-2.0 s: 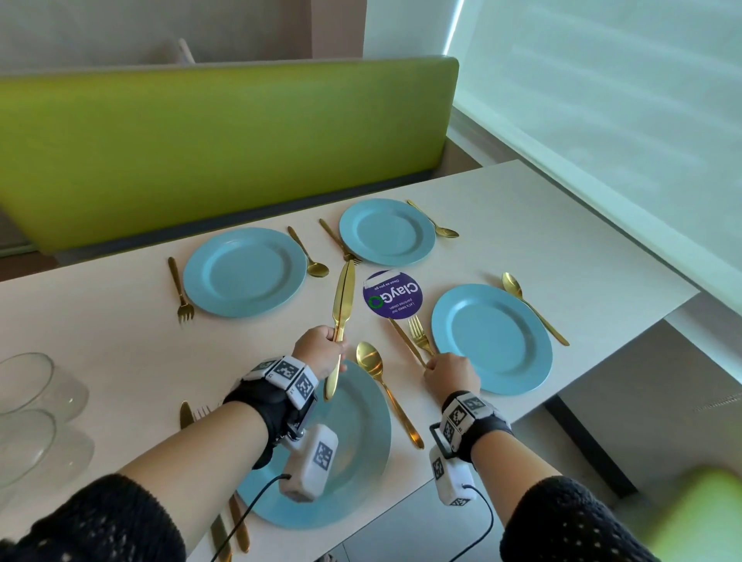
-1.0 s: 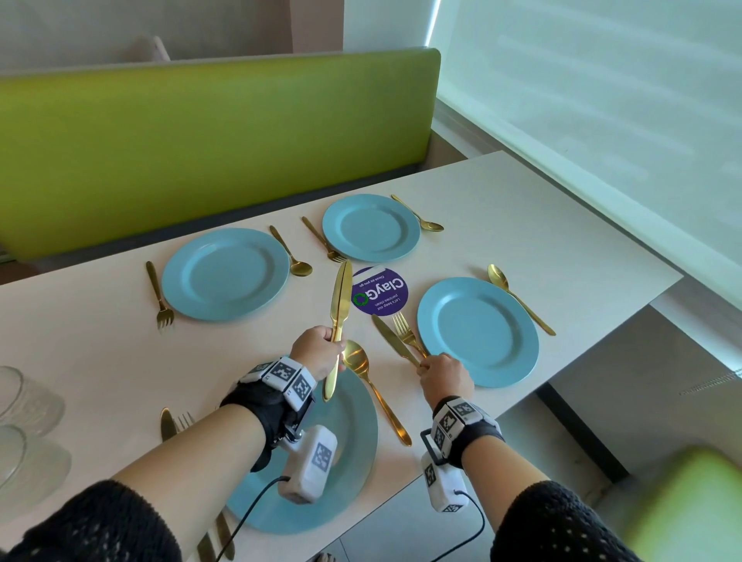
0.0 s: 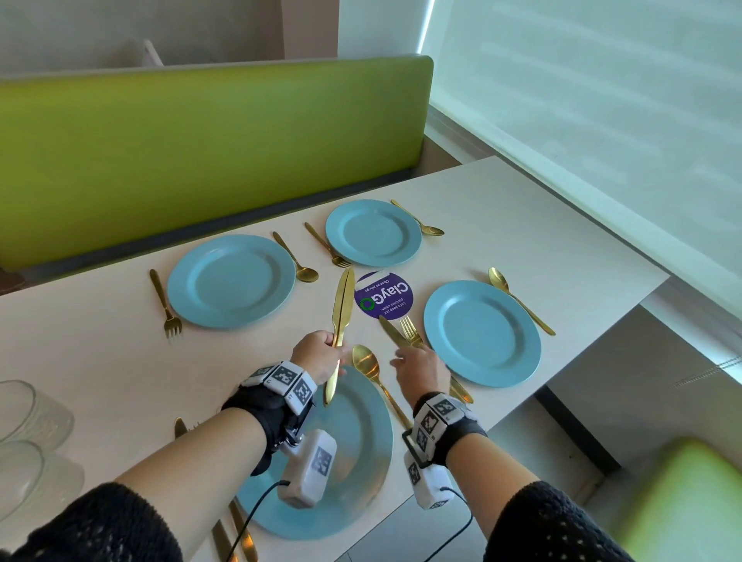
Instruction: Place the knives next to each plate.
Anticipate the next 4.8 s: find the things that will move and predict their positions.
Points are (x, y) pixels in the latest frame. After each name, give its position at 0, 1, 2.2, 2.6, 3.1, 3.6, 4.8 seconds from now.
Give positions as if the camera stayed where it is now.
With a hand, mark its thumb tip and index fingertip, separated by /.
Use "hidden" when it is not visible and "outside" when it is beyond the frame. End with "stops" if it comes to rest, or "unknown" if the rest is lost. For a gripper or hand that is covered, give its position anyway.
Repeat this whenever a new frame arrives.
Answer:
gold knife: (340, 331) (288, 316) (309, 238) (308, 238) (323, 256) stops
gold knife: (336, 336) (246, 290) (205, 262) (200, 265) (210, 276) (165, 335) (104, 318)
left hand: (344, 344)/(345, 342) (269, 289)/(266, 303) (218, 268)/(222, 272) (213, 272)/(218, 276) (218, 290)/(225, 289) (185, 344)/(184, 328) outside
right hand: (398, 357)/(396, 355) (308, 305)/(300, 309) (324, 245)/(325, 251) (323, 245)/(324, 248) (287, 239)/(295, 240) (188, 330)/(174, 334) (139, 323)/(157, 322)

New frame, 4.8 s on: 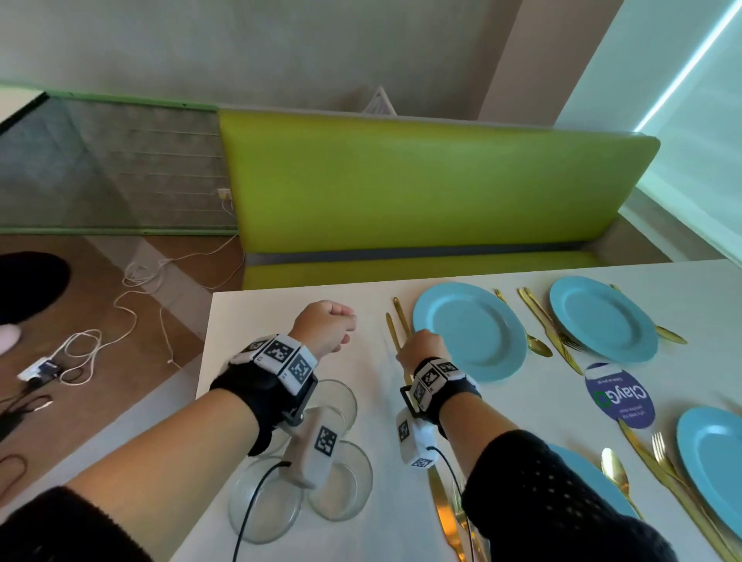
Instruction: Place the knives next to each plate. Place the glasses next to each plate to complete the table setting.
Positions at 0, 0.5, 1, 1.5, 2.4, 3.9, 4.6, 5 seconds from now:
gold knife: (398, 345) (392, 328) (394, 321) (397, 329) (403, 349) stops
clear drinking glass: (342, 481) (342, 481) (342, 481) (342, 481) (342, 481) (476, 498) outside outside
clear drinking glass: (265, 499) (265, 499) (265, 499) (265, 499) (265, 499) (372, 507) (612, 369) (621, 353)
left hand: (353, 319)/(355, 315) (354, 307)/(358, 305) (353, 309)/(358, 306) (353, 314)/(359, 312) outside (395, 554)/(360, 465) (636, 402)/(589, 353) (654, 385)/(597, 340)
right hand: (404, 353)/(411, 354) (403, 335)/(403, 337) (407, 326)/(404, 330) (415, 328)/(411, 333) (399, 533)/(409, 523) (443, 516)/(491, 476) (715, 407)/outside (707, 376)/outside

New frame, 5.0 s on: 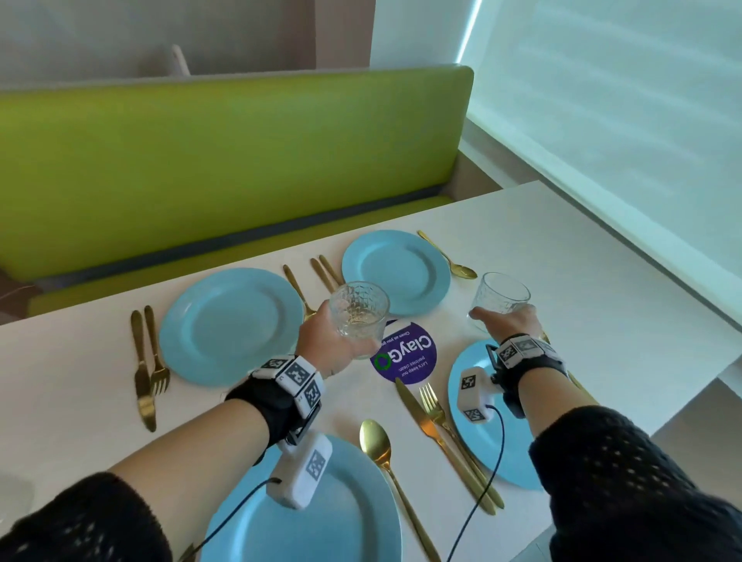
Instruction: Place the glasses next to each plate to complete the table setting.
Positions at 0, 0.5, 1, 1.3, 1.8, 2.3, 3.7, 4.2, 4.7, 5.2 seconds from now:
clear drinking glass: (359, 316) (381, 317) (396, 325) (403, 334) (405, 342) stops
clear drinking glass: outside outside outside outside outside outside outside (101, 428) (316, 370) (338, 368)
clear drinking glass: hidden hidden hidden hidden hidden hidden outside outside (98, 422) (157, 410)
left hand: (387, 345)/(353, 304) (411, 345)/(377, 308) (417, 355)/(388, 316) (418, 364)/(392, 321) (414, 372)/(389, 326) (368, 382)/(325, 342) outside outside (154, 446)/(124, 387) (202, 435)/(172, 375)
right hand: (471, 312)/(512, 313) (473, 310)/(512, 312) (473, 311)/(511, 309) (474, 318)/(516, 308) (480, 326)/(522, 312) (477, 352)/(518, 335) outside/(18, 463) (50, 478)/(128, 415) (279, 394)/(339, 368) (308, 392)/(361, 368)

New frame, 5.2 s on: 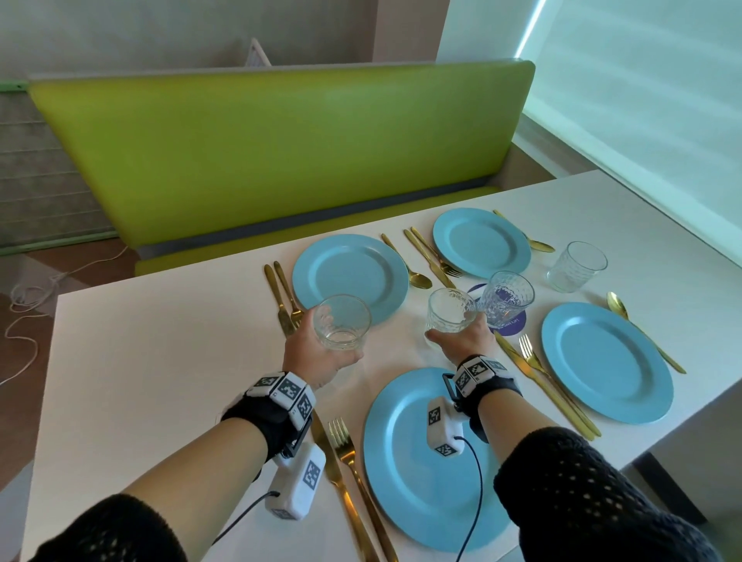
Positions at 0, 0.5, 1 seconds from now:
clear drinking glass: (342, 326) (345, 331) (347, 349)
left hand: (363, 353)/(329, 308) (365, 359)/(330, 312) (366, 378)/(335, 332)
right hand: (428, 333)/(468, 318) (430, 332)/(470, 316) (442, 349)/(484, 318)

